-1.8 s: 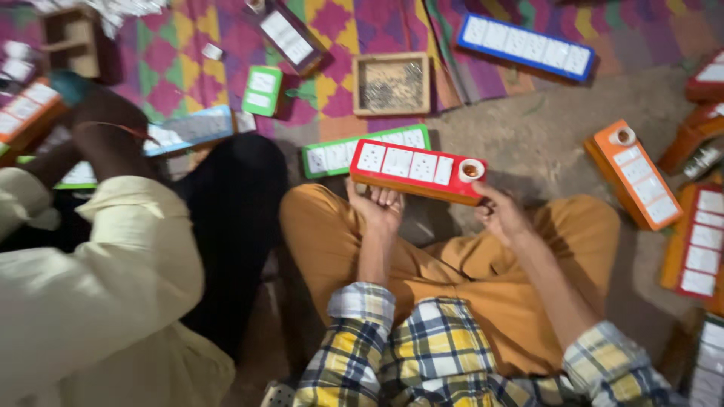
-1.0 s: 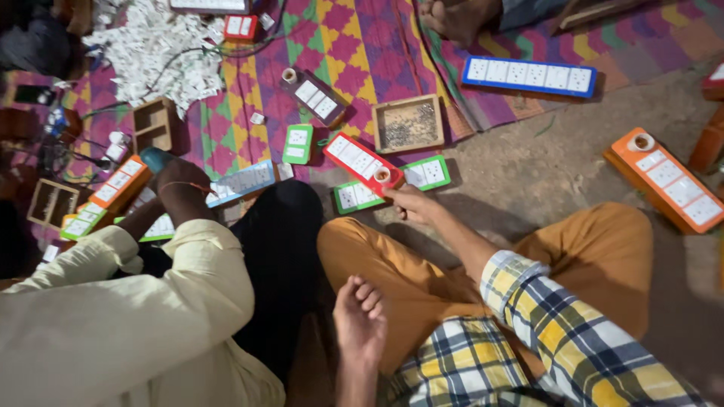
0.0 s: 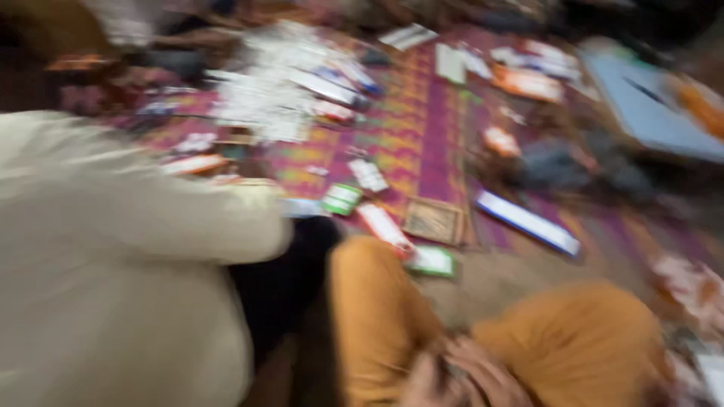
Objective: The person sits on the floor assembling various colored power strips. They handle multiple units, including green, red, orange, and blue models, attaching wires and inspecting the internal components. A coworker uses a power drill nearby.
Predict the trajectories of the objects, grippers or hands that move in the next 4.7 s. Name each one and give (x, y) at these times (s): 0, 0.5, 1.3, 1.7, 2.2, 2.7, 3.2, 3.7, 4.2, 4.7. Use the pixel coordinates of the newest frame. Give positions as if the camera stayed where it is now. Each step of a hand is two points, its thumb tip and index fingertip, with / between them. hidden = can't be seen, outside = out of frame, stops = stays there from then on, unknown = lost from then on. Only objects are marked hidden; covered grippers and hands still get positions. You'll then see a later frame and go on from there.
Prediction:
orange power strip with bulb holder: (617, 345) (617, 345) (545, 318) (522, 294) (522, 294) (529, 315) stops
handful of small screws: hidden hidden hidden (464, 307) (490, 308) hidden hidden hidden hidden hidden
left hand: (429, 338)/(439, 342) (452, 301)/(459, 306) (431, 284)/(439, 290) (468, 291)/(478, 300) (492, 292)/(503, 300) (474, 278)/(484, 292) (498, 309)/(493, 275) stops
right hand: (465, 346)/(463, 335) outside (546, 340)/(549, 307) (475, 306)/(473, 295) (518, 310)/(506, 300) (592, 335)/(590, 337) (582, 338)/(583, 341) (580, 336)/(583, 336) (579, 331)/(582, 331) (575, 327)/(581, 333)

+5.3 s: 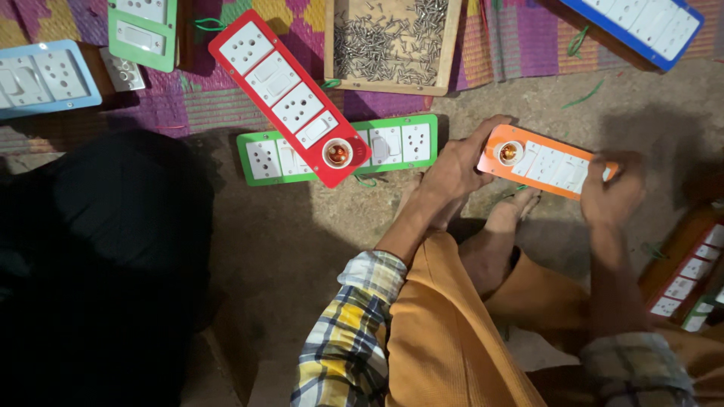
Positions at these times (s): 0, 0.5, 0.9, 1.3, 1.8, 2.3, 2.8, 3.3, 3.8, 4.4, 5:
red power strip with bulb holder: (290, 98) (290, 98) (290, 98) (290, 98) (290, 98) (290, 98) (291, 103) (281, 146) (325, 140) (328, 147) outside
left hand: (494, 176)/(504, 116) (494, 176)/(505, 116) (502, 172)/(497, 129) (471, 163)/(496, 166) (468, 163)/(490, 168) (401, 192)/(395, 183) (341, 176)/(316, 150) (302, 215)/(291, 198) (372, 213)/(352, 185) (291, 107)/(258, 77) (272, 147)/(275, 139)
right hand: (601, 162)/(605, 162) (599, 158)/(609, 164) (599, 150)/(607, 153) (470, 199)/(474, 180) (475, 194)/(479, 179) (491, 176)/(491, 170) (487, 176)/(489, 169) (483, 168)/(491, 176) (484, 169)/(496, 172) (483, 175)/(491, 178) (387, 197)/(391, 183)

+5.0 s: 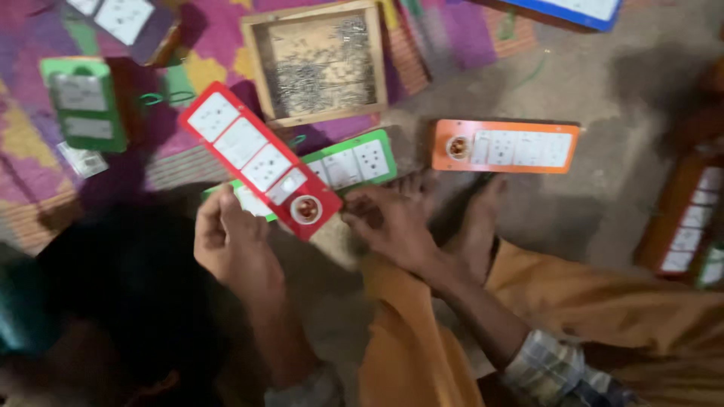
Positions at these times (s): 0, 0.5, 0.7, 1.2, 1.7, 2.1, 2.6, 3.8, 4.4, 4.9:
handful of small screws: hidden (387, 225) hidden hidden hidden hidden (401, 205) hidden hidden hidden
left hand: (230, 195)/(232, 186) (384, 207)/(405, 191) (400, 201)/(417, 186) (399, 185)/(408, 169) (392, 179)/(394, 165) (394, 180)/(400, 166) (398, 187)/(408, 172) (391, 190)/(396, 193) (388, 183)/(399, 180) (390, 184)/(399, 172)
right hand: (356, 213)/(358, 199) (452, 172)/(461, 163) (456, 166)/(461, 158) (428, 164)/(440, 155) (430, 165)/(436, 155) (412, 188)/(409, 170) (400, 204)/(396, 190) (428, 122)/(431, 113) (423, 115)/(434, 108) (425, 108)/(442, 112)

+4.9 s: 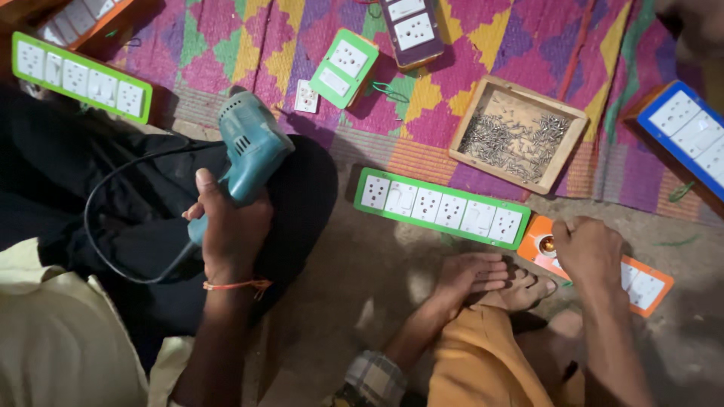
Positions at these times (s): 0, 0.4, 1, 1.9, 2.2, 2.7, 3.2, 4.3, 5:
orange power strip with bulb holder: (595, 266) (595, 266) (595, 266) (595, 266) (595, 266) (595, 266) (597, 267) (591, 272) (435, 219)
left hand: (486, 263)/(498, 259) (491, 266)/(503, 257) (487, 264)/(497, 259) (493, 294)/(505, 295) (477, 283)/(474, 301) (493, 266)/(495, 258) (533, 274)/(547, 223) (518, 281)/(535, 231) (511, 290)/(519, 281)
right hand: (555, 222)/(567, 234) (552, 226)/(562, 231) (545, 233)/(558, 234) (540, 314)/(546, 310) (622, 325)/(633, 324) (607, 309)/(617, 310) (611, 302)/(617, 301) (620, 308)/(633, 311) outside

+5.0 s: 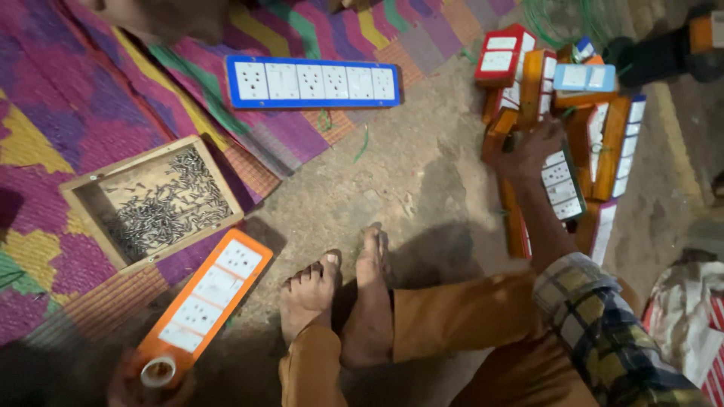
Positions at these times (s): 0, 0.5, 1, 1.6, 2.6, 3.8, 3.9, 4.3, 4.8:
orange power strip with bulb holder: (206, 305) (172, 326) stops
small yellow socket box: (499, 136) (419, 148) (395, 161) (284, 247) (301, 237) (302, 237) (302, 236) (294, 244) (293, 242)
handful of small screws: hidden hidden (253, 333) (266, 315) hidden hidden hidden hidden hidden
left hand: (320, 275)/(317, 264) (233, 356)/(234, 338) (236, 327)/(248, 301) (258, 310)/(264, 286) (277, 296)/(289, 278) (281, 270)/(260, 254) (285, 267)/(264, 251) (303, 273)/(248, 240) (302, 265)/(256, 240)
right hand: (490, 138)/(549, 109) (414, 167)/(420, 132) (395, 187)/(369, 143) (283, 286)/(242, 239) (289, 323)/(281, 312) (320, 221)/(320, 213) (320, 221)/(321, 215) (314, 222)/(315, 218) (298, 224)/(299, 219)

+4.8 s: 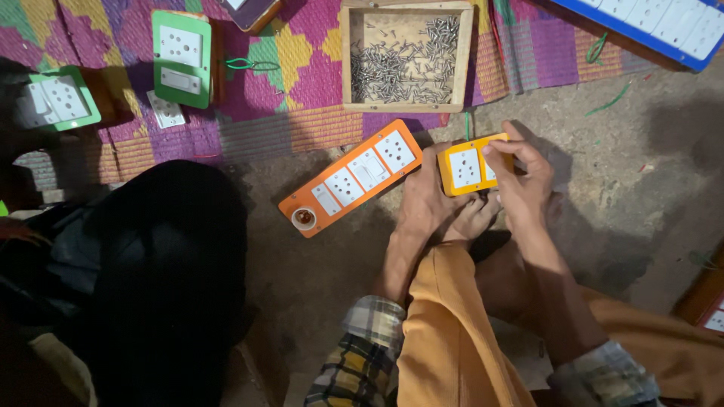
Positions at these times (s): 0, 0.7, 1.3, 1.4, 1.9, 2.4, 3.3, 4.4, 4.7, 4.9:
right hand: (489, 152)/(492, 148) (471, 153)/(476, 151) (477, 146)/(479, 135) (480, 145)/(480, 136) (479, 146)/(479, 138) (479, 144)/(477, 138) (477, 148)/(476, 141) stops

